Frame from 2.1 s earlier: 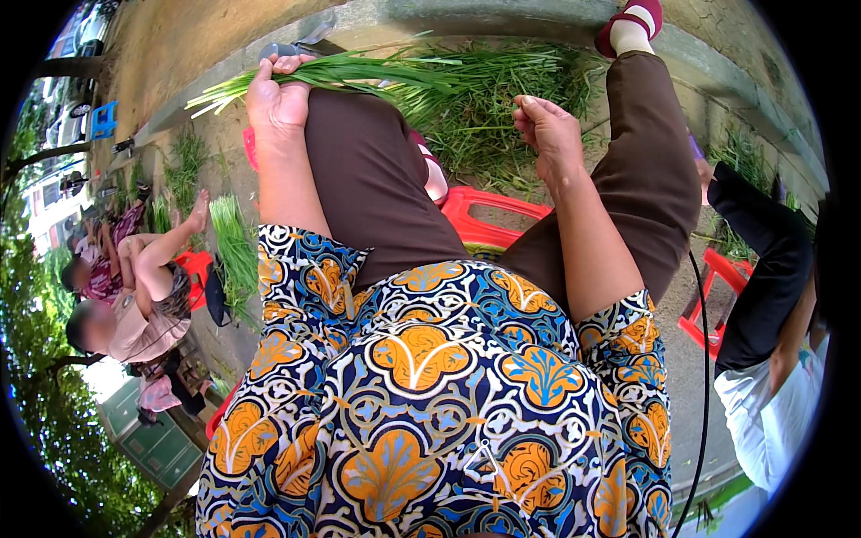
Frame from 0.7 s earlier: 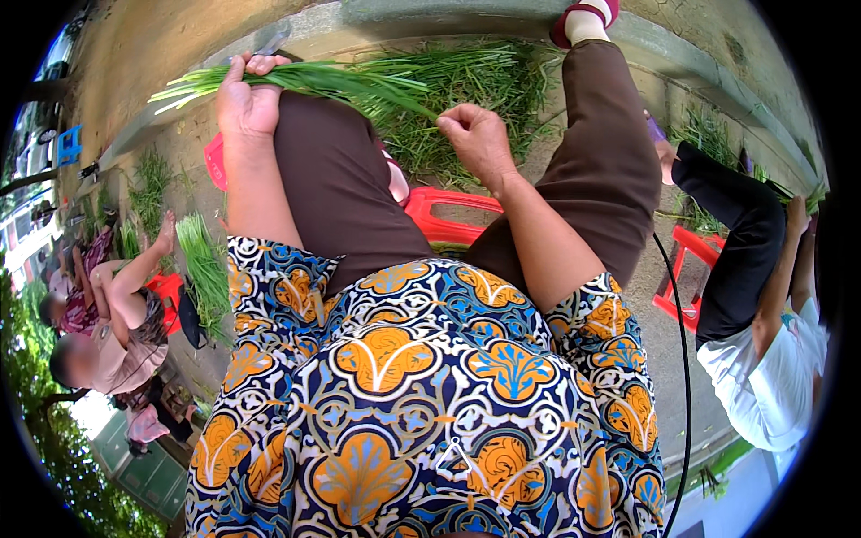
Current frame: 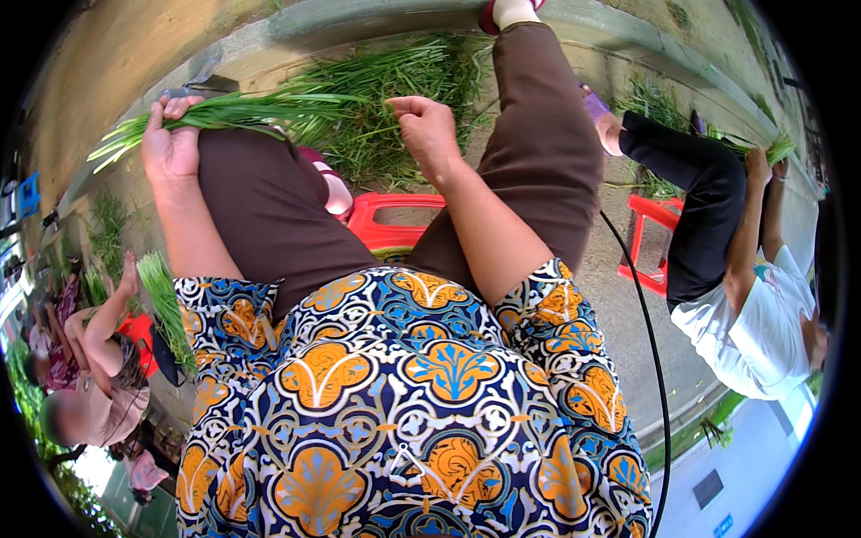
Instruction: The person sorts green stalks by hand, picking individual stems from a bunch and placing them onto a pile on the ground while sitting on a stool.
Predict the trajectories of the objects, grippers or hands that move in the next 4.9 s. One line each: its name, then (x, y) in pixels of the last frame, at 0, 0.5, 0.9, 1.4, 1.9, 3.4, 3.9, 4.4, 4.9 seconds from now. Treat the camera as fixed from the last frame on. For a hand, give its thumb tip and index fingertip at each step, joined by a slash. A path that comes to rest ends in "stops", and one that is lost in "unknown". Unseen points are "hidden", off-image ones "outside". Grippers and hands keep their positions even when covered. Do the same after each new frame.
right hand: (405, 118)/(389, 104) (392, 108)/(383, 113) (388, 117)/(381, 113) (389, 108)/(384, 109) (369, 122)/(370, 117) (378, 122)/(374, 119) (387, 99)/(387, 91) (364, 116)/(365, 107) (361, 125)/(363, 120)

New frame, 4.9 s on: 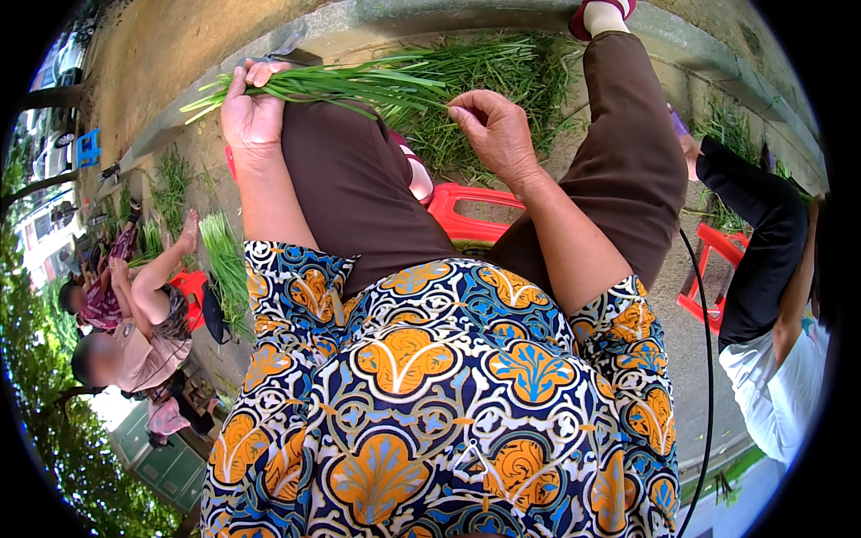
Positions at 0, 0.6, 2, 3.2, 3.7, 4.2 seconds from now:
bunch of green chive stalks: (315, 85) (311, 92) (303, 121) (304, 116) (305, 115) (307, 94)
left hand: (238, 68)/(242, 67) (237, 65)/(242, 67) (211, 81)/(222, 96) (216, 78)/(222, 91) (218, 74)/(224, 89) (217, 75)/(226, 84)
right hand: (454, 112)/(456, 108) (469, 101)/(469, 111) (455, 144)/(453, 135) (438, 145)/(435, 112) (428, 139)/(420, 129) (423, 157)/(422, 160)

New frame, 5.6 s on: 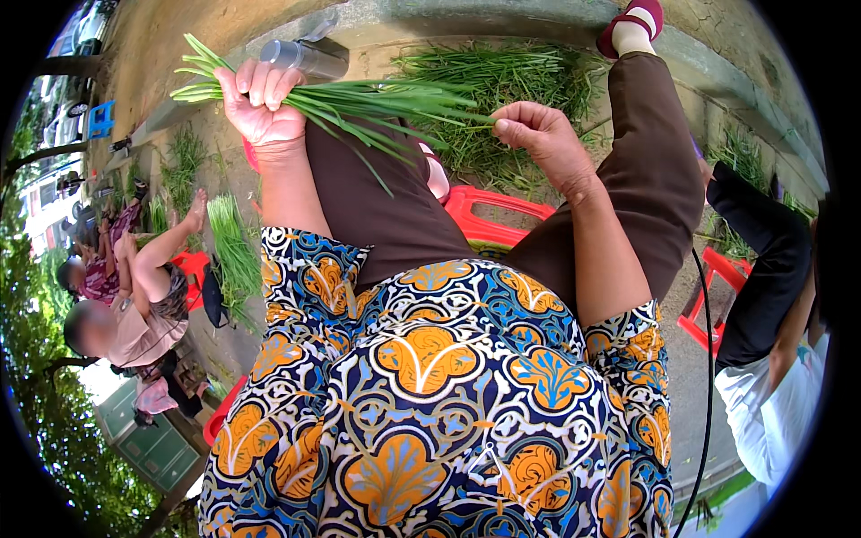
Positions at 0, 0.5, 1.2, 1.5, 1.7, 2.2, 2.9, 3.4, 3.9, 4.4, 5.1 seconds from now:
bunch of green chive stalks: (327, 102) (307, 135) (307, 134) (330, 75) (346, 65) (346, 67) (337, 77) (345, 65) (448, 54) (484, 84) (400, 73)
left hand: (216, 70)/(240, 92) (230, 104)/(246, 136) (232, 97)/(245, 128) (258, 45)/(270, 55) (278, 37)/(288, 39) (273, 41)/(283, 43) (254, 32)/(268, 62) (291, 14)/(309, 46) (447, 25)/(464, 56) (465, 35)/(484, 47) (346, 31)/(353, 35)
right hand: (498, 125)/(492, 122) (466, 194)/(466, 192) (483, 165)/(486, 165) (502, 119)/(503, 123) (508, 113)/(505, 116) (502, 109)/(492, 114) (513, 106)/(512, 118) (544, 99)/(531, 103) (490, 111)/(482, 113) (509, 102)/(478, 115) (505, 115)/(481, 128)

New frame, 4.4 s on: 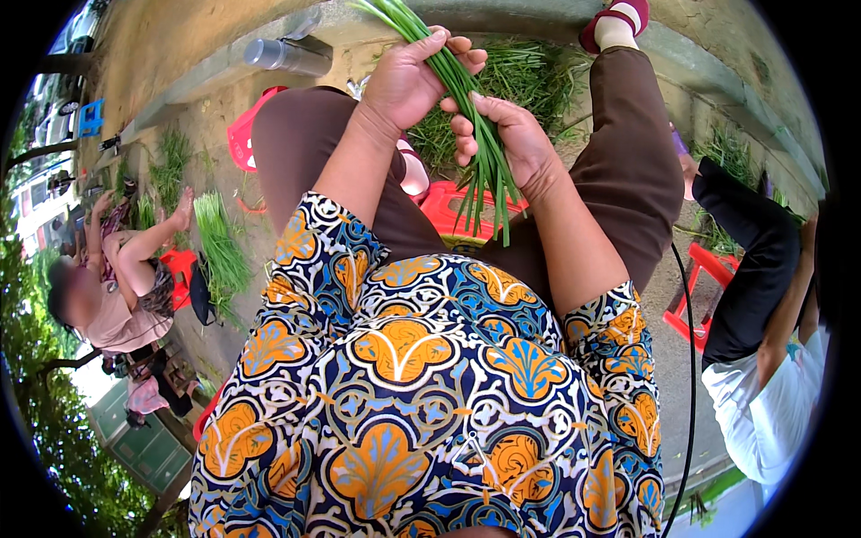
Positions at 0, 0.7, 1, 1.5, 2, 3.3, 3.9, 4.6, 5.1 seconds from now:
bunch of green chive stalks: (453, 78) (372, 69) (362, 67) (363, 62) (366, 60) (375, 56) (377, 50) (398, 67) (372, 67)
left hand: (435, 30)/(454, 41) (321, 29)/(327, 33) (312, 30)/(317, 31) (327, 24)/(334, 21) (340, 22)/(346, 21) (355, 15)/(362, 11) (368, 12)/(383, 18) (377, 18)/(393, 29) (350, 21)/(368, 31)
right hand: (479, 95)/(447, 108) (474, 108)/(451, 121) (489, 99)/(488, 99) (468, 103)/(470, 97) (465, 106)/(468, 102) (464, 97)/(462, 101) (473, 98)/(470, 104) (512, 91)/(513, 94) (498, 93)/(501, 88)

